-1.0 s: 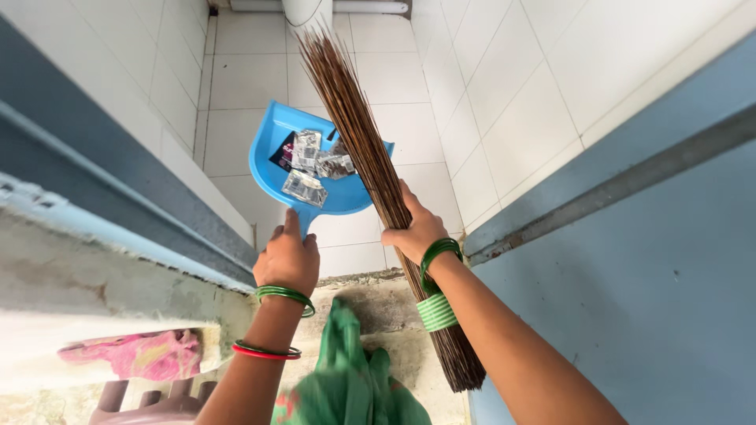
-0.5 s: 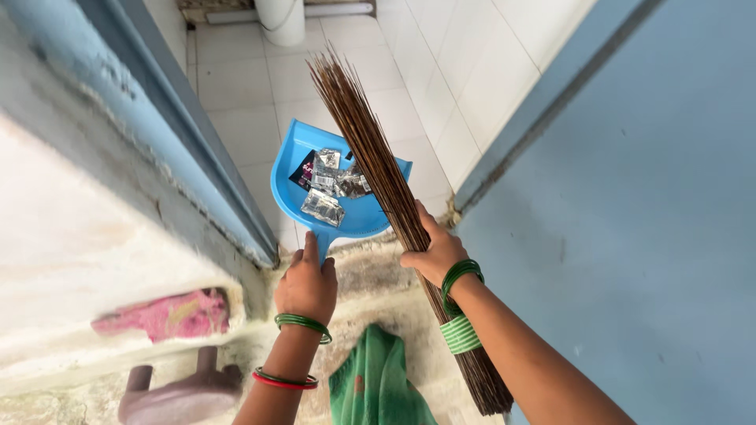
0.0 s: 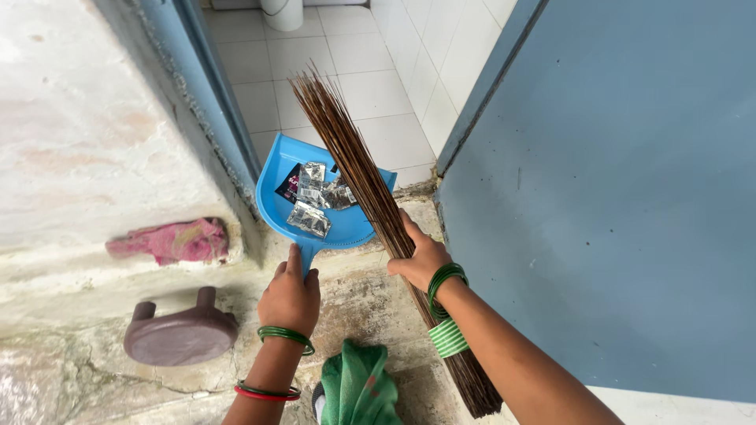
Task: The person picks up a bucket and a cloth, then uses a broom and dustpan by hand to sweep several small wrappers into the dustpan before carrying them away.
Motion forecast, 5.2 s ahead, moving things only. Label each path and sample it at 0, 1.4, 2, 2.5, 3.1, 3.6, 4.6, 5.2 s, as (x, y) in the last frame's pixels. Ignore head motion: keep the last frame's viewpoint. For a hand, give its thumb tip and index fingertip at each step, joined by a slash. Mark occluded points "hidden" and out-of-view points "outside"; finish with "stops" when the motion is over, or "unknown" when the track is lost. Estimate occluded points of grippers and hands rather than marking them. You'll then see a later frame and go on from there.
blue plastic dustpan: (319, 197) outside outside outside outside outside outside outside
brown stick broom with green band: (396, 240) outside outside outside outside outside outside outside
pile of small foil wrappers: (311, 197) outside outside outside outside outside outside outside
left hand: (313, 272)/(292, 243) outside outside outside outside outside outside outside
right hand: (393, 270)/(405, 207) outside outside outside outside outside outside (173, 390)/(183, 362)

